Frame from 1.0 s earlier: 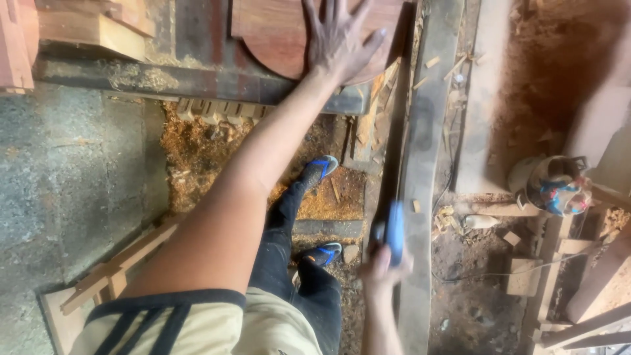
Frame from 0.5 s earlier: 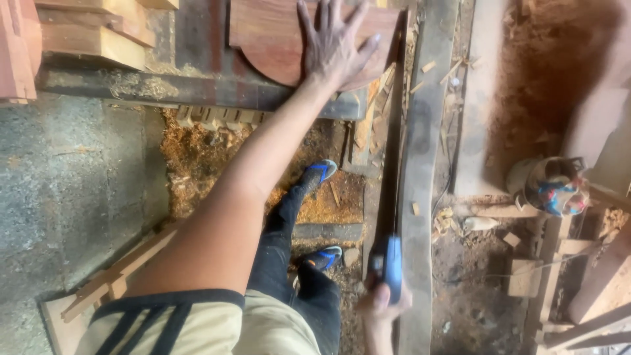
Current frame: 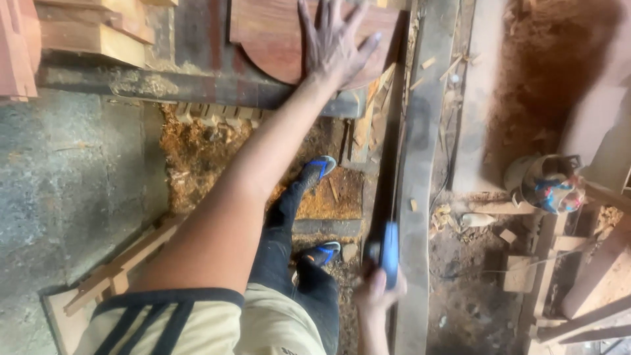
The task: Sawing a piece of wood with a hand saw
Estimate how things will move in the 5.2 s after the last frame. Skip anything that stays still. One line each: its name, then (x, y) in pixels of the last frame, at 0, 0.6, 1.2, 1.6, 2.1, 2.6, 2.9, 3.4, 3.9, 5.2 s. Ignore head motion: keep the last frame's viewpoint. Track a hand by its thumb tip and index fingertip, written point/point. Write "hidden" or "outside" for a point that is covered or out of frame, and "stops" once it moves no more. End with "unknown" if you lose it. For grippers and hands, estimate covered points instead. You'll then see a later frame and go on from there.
hand saw with blue handle: (390, 166) (398, 93) (387, 133) (394, 97) (400, 73) (437, 181) (440, 214) (451, 213) (464, 212) (347, 76)
reddish half-round wooden board: (314, 41) (314, 41) (314, 41) (314, 41) (314, 41) (317, 38) (314, 36) (321, 36) outside (309, 37)
left hand: (381, 36)/(366, 2) (379, 37)/(365, 5) (379, 35)/(364, 3) (378, 37)/(364, 1) (376, 37)/(363, 2) (377, 38)/outside (366, 44)/outside (355, 46)/(372, 29) outside/(284, 14) (334, 110)/(339, 110)
right hand: (383, 267)/(366, 267) (389, 182)/(398, 162) (380, 229)/(372, 233) (385, 192)/(375, 190) (403, 165)/(403, 162) (430, 282)/(420, 277) (431, 304)/(405, 313) (435, 299)/(410, 313) (459, 291)/(418, 306) unknown

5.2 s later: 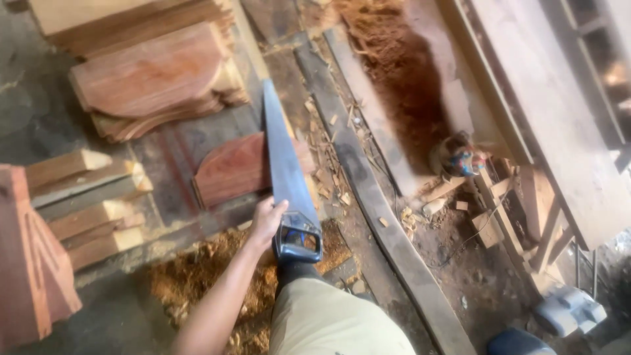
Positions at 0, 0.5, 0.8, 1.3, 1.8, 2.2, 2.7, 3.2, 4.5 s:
hand saw with blue handle: (286, 182) (289, 179) (292, 181) (324, 168) (348, 196) (359, 194) (352, 184) (328, 197) (325, 195)
left hand: (288, 206)/(291, 203) (293, 204)/(294, 201) (299, 209)/(301, 213) (328, 189)/(331, 207) (263, 156)/(242, 143) (266, 156)/(245, 142) (294, 167)/(280, 139) (298, 149)/(288, 138) (300, 147)/(286, 135)

